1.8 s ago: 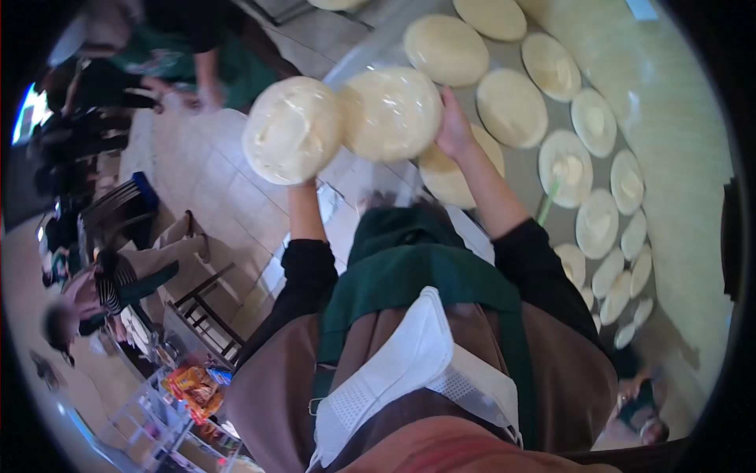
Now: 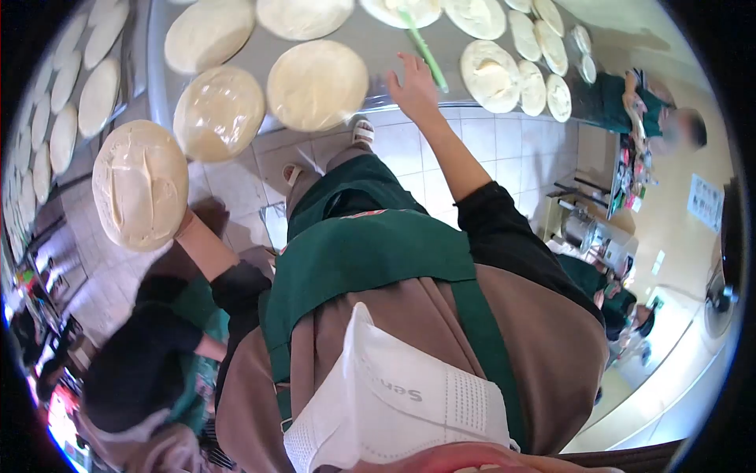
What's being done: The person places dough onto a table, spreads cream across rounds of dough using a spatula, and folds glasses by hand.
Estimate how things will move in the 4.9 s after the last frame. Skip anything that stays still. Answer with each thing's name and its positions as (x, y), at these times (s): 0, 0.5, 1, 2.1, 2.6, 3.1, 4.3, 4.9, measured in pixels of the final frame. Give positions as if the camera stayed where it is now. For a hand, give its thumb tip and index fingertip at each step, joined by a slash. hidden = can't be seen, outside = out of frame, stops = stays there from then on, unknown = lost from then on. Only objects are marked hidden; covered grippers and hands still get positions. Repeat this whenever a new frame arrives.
cream-topped dough round: hidden hidden outside outside outside outside outside (486, 3)
green spatula: (423, 48) (491, 27) (481, 14) (603, 26) (607, 42) (608, 47) (620, 39) (635, 39)
right hand: (383, 74)/(395, 57) (431, 55)/(434, 47) (434, 54)/(438, 38) (502, 47)/(491, 46) (507, 59)/(498, 65) (515, 62)/(505, 63) (511, 54)/(507, 64) (534, 48)/(529, 48)

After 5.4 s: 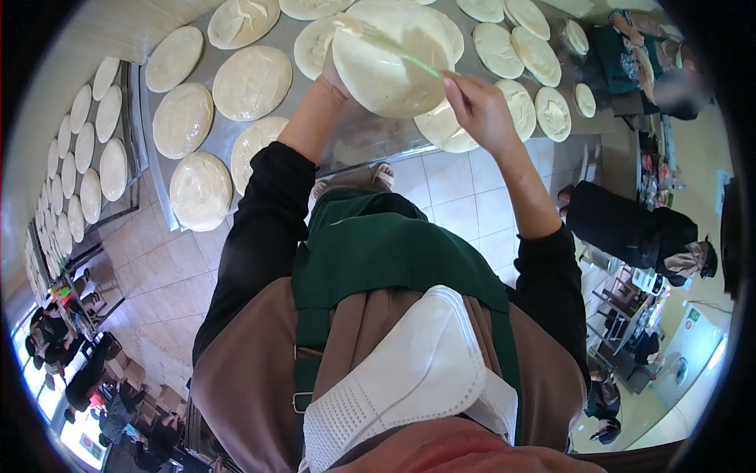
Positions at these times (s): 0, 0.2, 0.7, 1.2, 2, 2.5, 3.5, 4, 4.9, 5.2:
cream-topped dough round: (392, 58) (386, 49) (360, 30) (365, 32) (378, 38) (430, 72) (451, 74) (434, 73) (414, 82) (409, 89)
green spatula: (406, 57) (393, 103) (390, 108) (404, 113) (413, 120) (484, 131) (515, 95) (476, 110) (438, 95) (447, 83)
left hand: (337, 30)/(373, 23) (333, 25)/(370, 19) (324, 24)/(366, 14) (316, 28)/(359, 11) (320, 31)/(369, 12) (397, 22)/(464, 35) (419, 46)/(451, 45) (403, 50)/(433, 48) (378, 57)/(413, 56) (372, 59)/(405, 58)
right hand: (442, 93)/(439, 85) (440, 118)/(438, 108) (427, 136)/(427, 130) (438, 142)/(436, 139) (440, 161)/(441, 160) (489, 161)/(481, 162) (517, 135)/(508, 135) (484, 132)/(480, 132) (467, 127)/(465, 130) (467, 121)/(468, 122)

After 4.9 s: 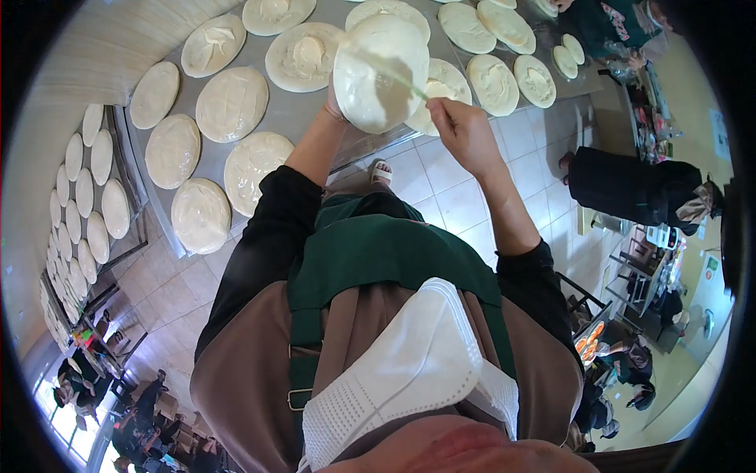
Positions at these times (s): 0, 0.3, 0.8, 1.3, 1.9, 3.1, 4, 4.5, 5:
cream-topped dough round: (380, 72) (378, 79) (334, 77) (316, 85) (358, 95) (386, 110) (356, 137) stops
green spatula: (400, 78) (407, 65) (406, 80) (316, 156) (399, 80) (460, 147) (431, 144) (439, 142) (435, 160)
left hand: (341, 56)/(374, 48) (336, 58)/(367, 51) (278, 73)/(315, 52) (274, 88)/(307, 65) (316, 91)/(341, 74) (350, 121)/(369, 91) (329, 162)/(335, 134) unknown
right hand: (434, 104)/(435, 107) (433, 98)/(436, 99) (427, 121)/(420, 126) (352, 182)/(355, 182) (420, 112)/(413, 121) (497, 153)/(499, 152) (459, 157)/(461, 161) (465, 167)/(462, 169) (461, 180)/(457, 182)

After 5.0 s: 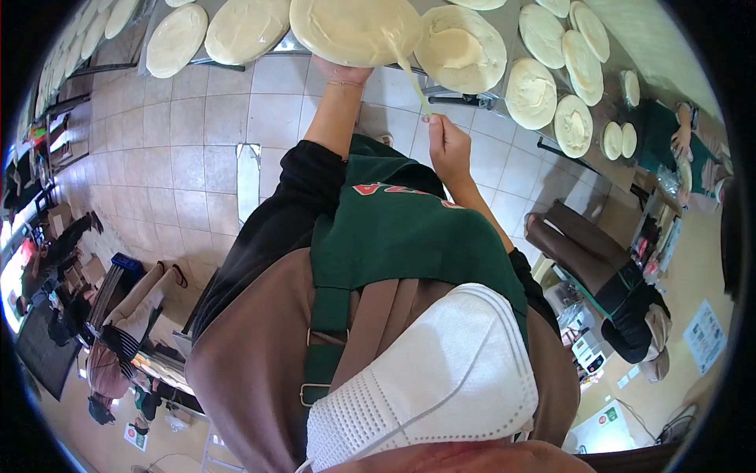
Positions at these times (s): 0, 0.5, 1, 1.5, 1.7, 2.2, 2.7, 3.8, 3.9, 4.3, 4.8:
green spatula: (415, 84) (405, 84) (437, 55) outside outside (524, 6) outside outside outside outside outside
left hand: (305, 30)/(334, 2) (307, 45)/(328, 21) (292, 52)/(316, 31) (265, 65)/(303, 54) (261, 60)/(296, 50) (292, 32)/(302, 40) outside outside outside outside outside
right hand: (429, 121)/(424, 124) (426, 122)/(416, 124) (450, 89)/(434, 95) outside outside (527, 26)/(496, 25) outside (468, 4)/(473, 24) (452, 13)/(457, 33) (479, 17)/(483, 37) (473, 12)/(473, 34)

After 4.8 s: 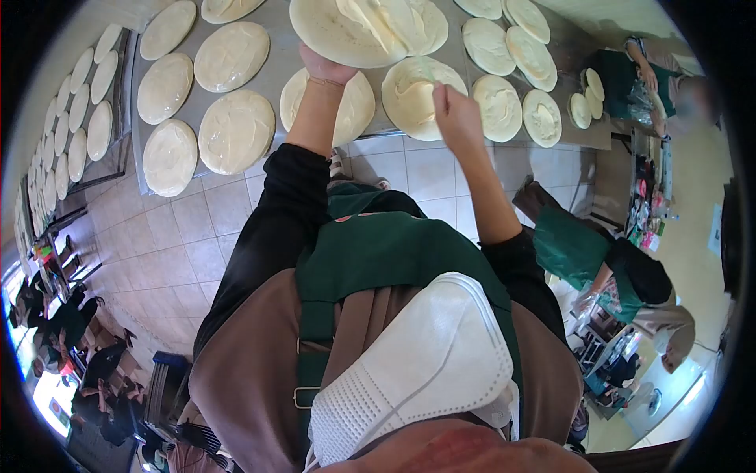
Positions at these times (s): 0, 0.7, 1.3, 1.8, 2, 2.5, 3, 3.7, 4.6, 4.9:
green spatula: (419, 64) (374, 87) (374, 75) (373, 69) (425, 45) (446, 62) (523, 103) (547, 254) (568, 297) (581, 253)
cream-topped dough round: (353, 21) (363, 25) (370, 24) (378, 32) (397, 35) (440, 47) (499, 69) (579, 183) (574, 208) (574, 191)
left hand: (302, 18)/outside (320, 25)/(351, 3) (321, 25)/(352, 1) (340, 18)/(375, 2) (347, 17)/(383, 1) (393, 17)/(434, 11) (459, 25)/(505, 33) (581, 165)/(597, 191) (577, 191)/(585, 209) (577, 164)/(593, 186)
right hand: (434, 87)/(439, 104) (410, 107)/(418, 117) (408, 101)/(414, 113) (408, 93)/(415, 107) (432, 76)/(438, 91) (465, 103)/(470, 115) (528, 143)/(526, 154) (531, 281)/(520, 285) (548, 317)/(539, 309) (564, 275)/(550, 273)

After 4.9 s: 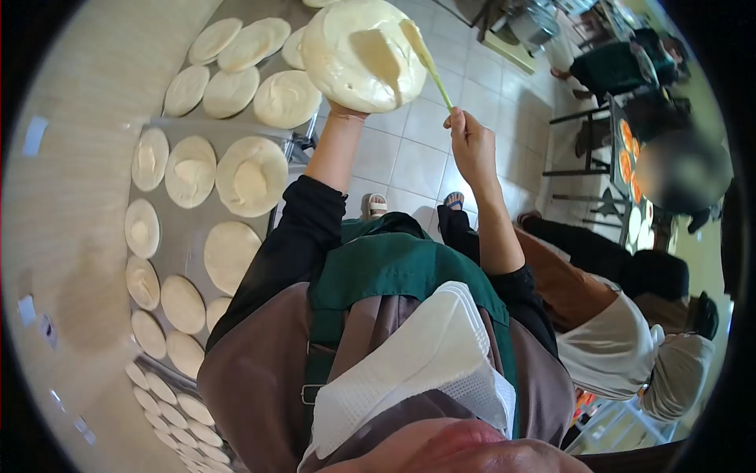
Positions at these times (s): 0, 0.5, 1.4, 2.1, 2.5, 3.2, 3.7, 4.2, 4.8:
green spatula: (433, 73) (353, 90) (287, 111) (305, 122) (273, 99) (242, 110) (190, 172) (156, 226) (192, 233)
cream-topped dough round: (365, 54) (331, 66) (294, 92) (269, 107) (271, 129) (232, 149) (190, 206) (178, 377) (188, 344)
left hand: (317, 56)/(354, 33) (286, 69)/(314, 46) (245, 94)/(271, 64) (228, 119)/(246, 92) (228, 139)/(247, 113) (195, 161)/(203, 136) (164, 230)/(163, 206) (186, 406)/(169, 397) (200, 373)/(175, 361)
right hand: (453, 110)/(449, 125) (384, 112)/(395, 123) (338, 102)/(354, 101) (329, 109)/(357, 130) (298, 90)/(322, 108) (276, 107)/(284, 104) (216, 156)/(226, 155) (170, 215)/(188, 223) (214, 213)/(234, 216)

